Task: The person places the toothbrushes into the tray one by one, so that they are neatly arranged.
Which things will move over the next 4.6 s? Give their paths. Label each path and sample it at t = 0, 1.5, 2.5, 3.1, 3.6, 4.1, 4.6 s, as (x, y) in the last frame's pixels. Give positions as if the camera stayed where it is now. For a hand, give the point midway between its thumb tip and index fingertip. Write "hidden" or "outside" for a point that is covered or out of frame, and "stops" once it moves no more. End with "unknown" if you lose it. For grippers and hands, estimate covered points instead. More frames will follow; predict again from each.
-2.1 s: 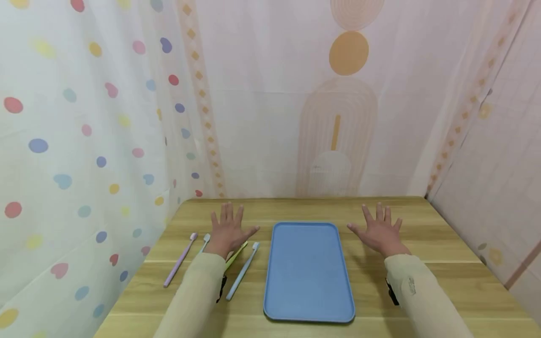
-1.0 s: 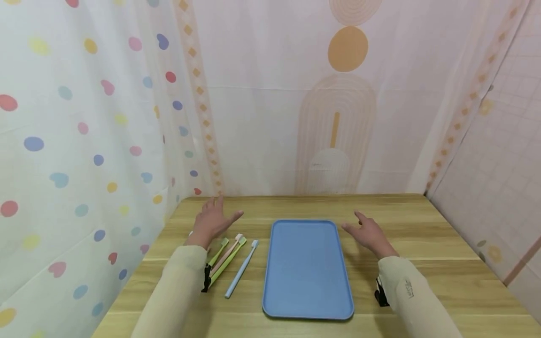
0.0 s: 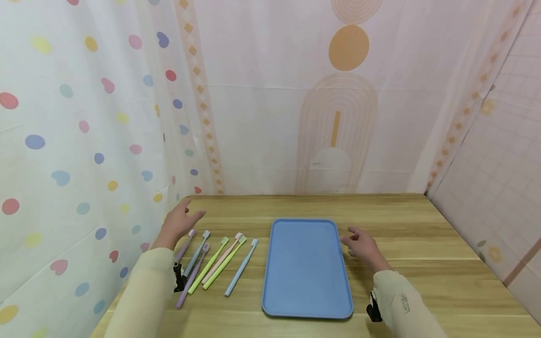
purple toothbrush: (182, 253) (182, 253) (178, 258) (179, 256) (180, 254) (183, 246) (201, 233)
left hand: (187, 203) (168, 242) (170, 250) (171, 252) (170, 252) (173, 246) (192, 232)
right hand: (332, 232) (327, 250) stops

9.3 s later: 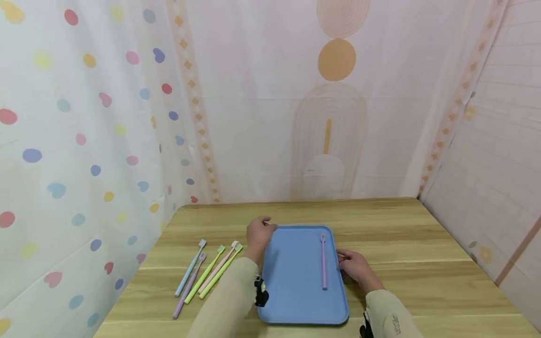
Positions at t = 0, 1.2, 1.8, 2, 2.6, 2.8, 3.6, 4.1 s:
light blue toothbrush: (190, 268) (190, 268) (190, 268) (191, 266) (190, 264) (189, 263) (189, 242) (208, 230)
left hand: (261, 221) (175, 251) (179, 261) (180, 261) (181, 262) (180, 262) (180, 241) (200, 228)

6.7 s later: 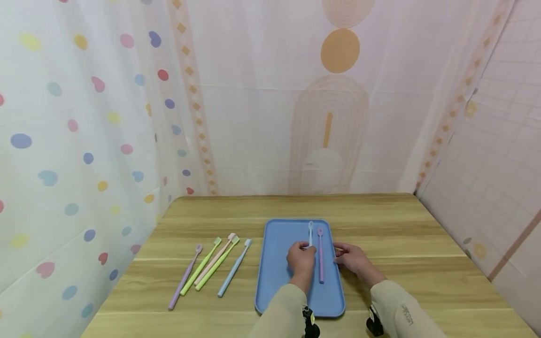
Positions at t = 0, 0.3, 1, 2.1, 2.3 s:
left hand: (298, 245) (299, 247) (301, 254) (284, 228) (280, 224)

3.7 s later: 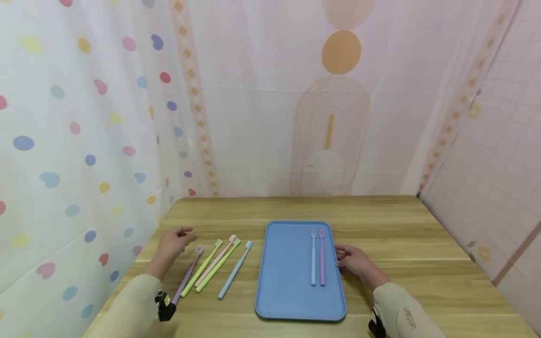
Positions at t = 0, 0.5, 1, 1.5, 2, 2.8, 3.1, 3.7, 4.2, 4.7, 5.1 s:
purple toothbrush: (186, 277) (186, 277) (186, 277) (186, 278) (185, 273) (184, 262) (185, 256) (200, 245) (218, 239) (239, 240) (258, 241)
left hand: (184, 231) (175, 251) (177, 262) (180, 267) (180, 267) (178, 255) (179, 250) (194, 238) (212, 232) (232, 232) (250, 233)

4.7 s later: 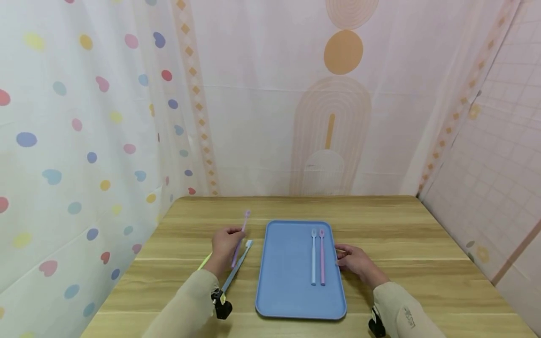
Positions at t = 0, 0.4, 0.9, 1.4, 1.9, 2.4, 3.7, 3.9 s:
purple toothbrush: (240, 238) (259, 240) (280, 241) (298, 248) (304, 252) (306, 255) stops
left hand: (233, 231) (251, 233) (270, 234) (288, 241) (293, 245) (294, 247) (285, 234) (280, 231)

